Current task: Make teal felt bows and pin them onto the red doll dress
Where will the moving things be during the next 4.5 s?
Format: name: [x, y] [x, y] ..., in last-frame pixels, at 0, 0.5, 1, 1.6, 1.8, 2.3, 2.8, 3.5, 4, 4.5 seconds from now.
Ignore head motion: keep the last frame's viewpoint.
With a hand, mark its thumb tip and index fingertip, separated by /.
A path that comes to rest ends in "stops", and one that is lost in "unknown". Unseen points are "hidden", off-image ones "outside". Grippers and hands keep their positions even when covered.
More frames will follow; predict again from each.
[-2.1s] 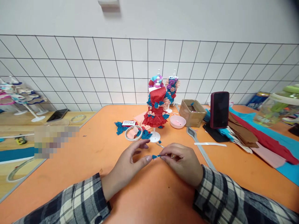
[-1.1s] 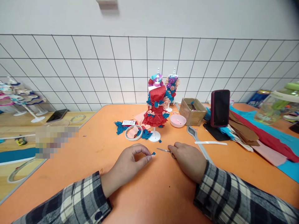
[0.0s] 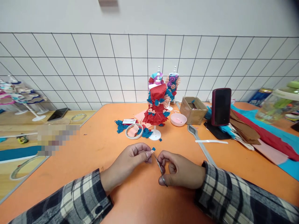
small silver scissors: [160, 167] [161, 169] [161, 170] [163, 173] [164, 155] [168, 152] [165, 147] stops
teal and pink felt bow: [152, 151] [153, 156] [152, 157] [153, 161] [153, 157] [150, 149] [157, 166] [159, 168] [159, 160] [158, 158]
left hand: [153, 152]/[152, 155] [154, 159]/[153, 160] [154, 159]/[152, 159] [155, 164]/[153, 162] [154, 158]/[154, 158] [151, 151]/[150, 144] [159, 166]/[156, 157] [158, 170]/[160, 155] [158, 166]/[156, 152] [156, 156]/[155, 158]
right hand: [159, 186]/[159, 169] [159, 187]/[159, 170] [158, 185]/[161, 172] [160, 188]/[161, 175] [163, 169]/[165, 159] [169, 163]/[166, 151] [159, 165]/[159, 167] [160, 167]/[156, 165] [158, 160]/[160, 162] [158, 157]/[157, 160]

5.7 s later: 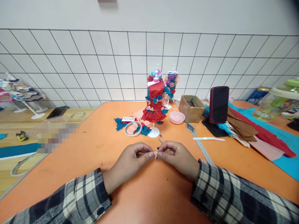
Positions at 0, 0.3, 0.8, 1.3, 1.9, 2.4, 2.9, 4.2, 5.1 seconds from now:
left hand: [156, 155]/[155, 155] [156, 159]/[156, 160] [157, 161]/[157, 161] [155, 158]/[155, 159] [154, 155]/[154, 159] [154, 157]/[155, 161] [155, 157]/[155, 160] [157, 160]/[154, 159] [157, 159]/[154, 159]
right hand: [156, 154]/[159, 156] [157, 154]/[159, 155] [156, 154]/[156, 149] [158, 159]/[159, 159] [157, 156]/[155, 152] [154, 161]/[159, 159] [156, 160]/[160, 160] [159, 155]/[158, 156] [156, 154]/[159, 156]

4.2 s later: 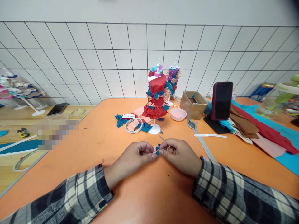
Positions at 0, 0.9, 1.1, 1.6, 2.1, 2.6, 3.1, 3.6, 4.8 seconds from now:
teal and pink felt bow: [157, 151] [157, 152] [158, 152] [158, 155] [159, 154] [159, 150] [157, 156] [156, 156] [158, 116]
left hand: [158, 156]/[155, 155] [158, 155]/[155, 155] [159, 156]/[156, 157] [156, 155]/[156, 155] [156, 155]/[155, 158] [158, 155]/[156, 156] [158, 156]/[155, 159] [155, 153]/[154, 149] [153, 127]/[154, 128]
right hand: [160, 152]/[159, 152] [157, 150]/[160, 152] [158, 150]/[157, 148] [159, 151]/[160, 153] [156, 160]/[158, 148] [156, 155]/[159, 148] [157, 153]/[156, 148] [157, 153]/[157, 147] [161, 112]/[162, 117]

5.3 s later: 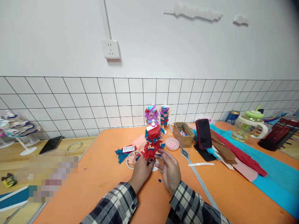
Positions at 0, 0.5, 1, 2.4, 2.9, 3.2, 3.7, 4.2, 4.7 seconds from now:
red doll dress on a white stand: [153, 144] [154, 145] [155, 145] [155, 138] stops
left hand: [154, 160]/[155, 161] [154, 161]/[155, 160] [154, 161]/[155, 160] [152, 151]/[150, 156] [134, 161]/[137, 158] [137, 168]/[138, 165] [131, 160]/[132, 156] [127, 157]/[128, 156] [128, 160]/[129, 160]
right hand: [162, 153]/[160, 151] [160, 154]/[164, 155] [160, 156]/[158, 152] [168, 179]/[163, 178] [173, 172]/[169, 173] [159, 176]/[156, 177] [160, 178]/[156, 178] [183, 165]/[180, 166] [211, 156]/[209, 154]

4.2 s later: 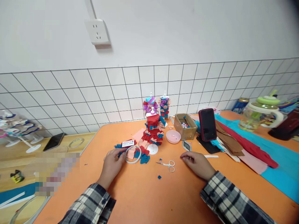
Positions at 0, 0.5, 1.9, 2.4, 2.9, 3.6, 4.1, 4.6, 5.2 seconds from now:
white tape strip: [210, 156] [203, 157] [153, 183] [152, 177] [155, 176] [159, 175] [187, 119] hidden hidden
left hand: [125, 153]/[127, 151] [127, 155]/[129, 154] [149, 172]/[152, 173] [149, 175]/[149, 169] [156, 184]/[156, 175] [144, 167]/[145, 167] [144, 166]/[144, 166] [147, 167]/[147, 169] [146, 169]/[148, 170]
right hand: [184, 158]/[181, 159] [215, 148]/[212, 147] [169, 191]/[161, 188] [158, 180]/[157, 182] [159, 178]/[157, 180] [166, 174]/[165, 178] [186, 118]/[185, 114] [181, 123]/[179, 120] [153, 175]/[148, 170]

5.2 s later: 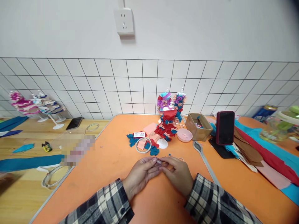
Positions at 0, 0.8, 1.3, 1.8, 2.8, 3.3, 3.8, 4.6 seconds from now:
left hand: [157, 159]/[158, 161] [153, 156]/[153, 158] [157, 161]/[157, 152] [159, 166]/[161, 165] [160, 169]/[163, 171] stops
right hand: [162, 166]/[158, 160] [168, 160]/[163, 153] [178, 158]/[173, 160] [205, 159]/[202, 159] [204, 160]/[203, 160] [204, 161]/[200, 155] unknown

